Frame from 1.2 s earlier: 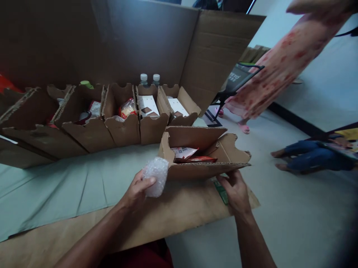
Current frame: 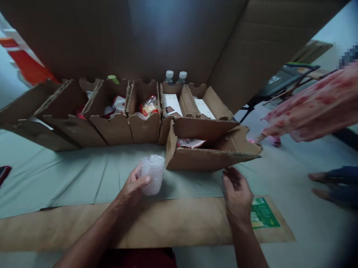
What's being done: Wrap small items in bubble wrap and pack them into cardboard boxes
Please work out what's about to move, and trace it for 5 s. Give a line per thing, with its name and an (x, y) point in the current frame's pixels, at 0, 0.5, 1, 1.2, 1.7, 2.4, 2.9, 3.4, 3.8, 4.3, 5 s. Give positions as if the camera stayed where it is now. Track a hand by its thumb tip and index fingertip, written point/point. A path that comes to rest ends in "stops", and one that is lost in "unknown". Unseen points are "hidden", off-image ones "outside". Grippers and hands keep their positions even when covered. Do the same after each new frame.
bubble wrap sheet: (152, 175) (150, 177) (152, 180) (152, 180) (148, 182) (133, 182) (127, 190) (134, 185) (113, 207) (114, 185) (124, 172)
left hand: (151, 175)/(154, 163) (143, 192)/(151, 175) (135, 178)/(124, 162) (131, 180)/(123, 162) (120, 184)/(126, 179) (109, 177)/(113, 174) (101, 188)/(95, 171) (121, 182)/(126, 180) (91, 183)/(95, 177) (90, 189)/(89, 171) (82, 213)/(86, 198)
right hand: (222, 174)/(227, 168) (147, 197)/(160, 167) (167, 178)/(165, 172) (169, 178)/(168, 169) (172, 176)/(175, 172) (166, 178)/(164, 175) (151, 178)/(157, 181) (145, 191)/(156, 167) (144, 172)/(150, 157) (136, 173)/(140, 154) (132, 156)/(126, 147)

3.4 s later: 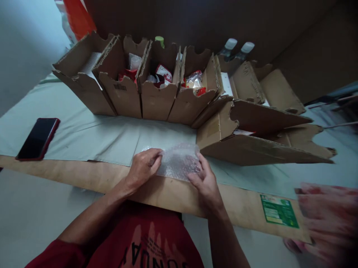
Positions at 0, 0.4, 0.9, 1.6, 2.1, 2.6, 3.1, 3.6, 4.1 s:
bubble wrap sheet: (175, 162) (158, 176) (151, 158) (162, 148) (161, 154) (162, 161) stops
left hand: (161, 157)/(165, 156) (139, 151)/(139, 147) (130, 156)/(126, 141) (128, 175)/(129, 164) (144, 152)/(147, 145) (154, 161)/(161, 151) (158, 161)/(166, 152) (211, 164)/(213, 134) (208, 159)/(211, 132)
right hand: (187, 170)/(194, 151) (185, 153)/(190, 139) (170, 152)/(175, 135) (170, 135)/(165, 125) (174, 165)/(172, 159) (173, 155)/(171, 147) (308, 177)/(317, 167) (254, 161)/(259, 156) (248, 159)/(254, 156)

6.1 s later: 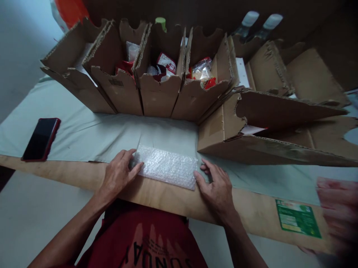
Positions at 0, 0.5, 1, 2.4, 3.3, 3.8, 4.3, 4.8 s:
cardboard box with red snack packets: (270, 132) (270, 132) (270, 132) (253, 129) (246, 128) stops
bubble wrap sheet: (166, 167) (166, 173) (162, 164) (190, 164) (157, 166) (154, 165) (156, 163) (157, 159)
left hand: (138, 162)/(136, 152) (136, 159)/(137, 159) (152, 146)/(156, 135) (182, 151)/(184, 129) (147, 142)/(154, 127) (136, 197)/(149, 183) (143, 178)/(147, 166) (144, 167)/(147, 156)
right hand: (195, 170)/(200, 159) (191, 174)/(191, 170) (173, 186)/(168, 174) (253, 161)/(253, 156) (172, 190)/(171, 175) (168, 187)/(163, 183) (166, 181)/(165, 165) (164, 187)/(158, 176)

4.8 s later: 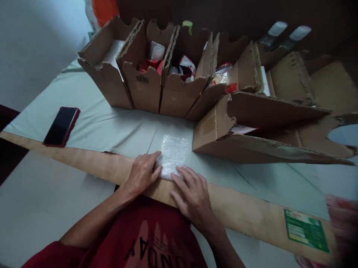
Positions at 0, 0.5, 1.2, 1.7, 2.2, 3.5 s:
bubble wrap sheet: (173, 157) (172, 167) (173, 173) (206, 190) (350, 119) (275, 135)
left hand: (157, 164)/(160, 153) (158, 167)/(162, 156) (167, 178)/(166, 168) (208, 197)/(214, 190) (193, 172)/(200, 163) (192, 160)/(200, 141)
right hand: (176, 184)/(171, 173) (182, 173)/(179, 164) (179, 179)/(175, 167) (206, 197)/(198, 179) outside/(334, 130) outside

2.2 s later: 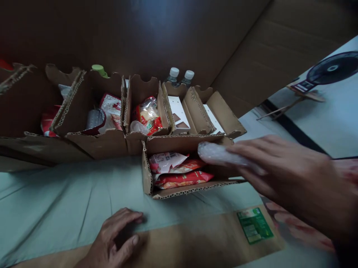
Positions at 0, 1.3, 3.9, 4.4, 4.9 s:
bubble wrap sheet: (224, 156) (197, 159) hidden hidden hidden
left hand: (137, 234)/(142, 217) (128, 223)/(130, 196) (133, 230)/(136, 205) (131, 233)/(138, 216) (133, 233)/(139, 218)
right hand: (228, 160)/(223, 158) (288, 181)/(273, 167) unknown

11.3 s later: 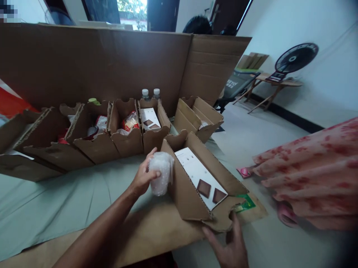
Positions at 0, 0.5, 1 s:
cardboard box with white chocolate carton: (201, 181) (204, 166) (195, 149)
bubble wrap sheet: (161, 173) (177, 189) (174, 179)
left hand: (160, 176)/(162, 158) (178, 190)/(182, 175) (172, 178)/(176, 157)
right hand: (205, 225)/(223, 206) (197, 195)/(200, 182) (194, 174)/(198, 164)

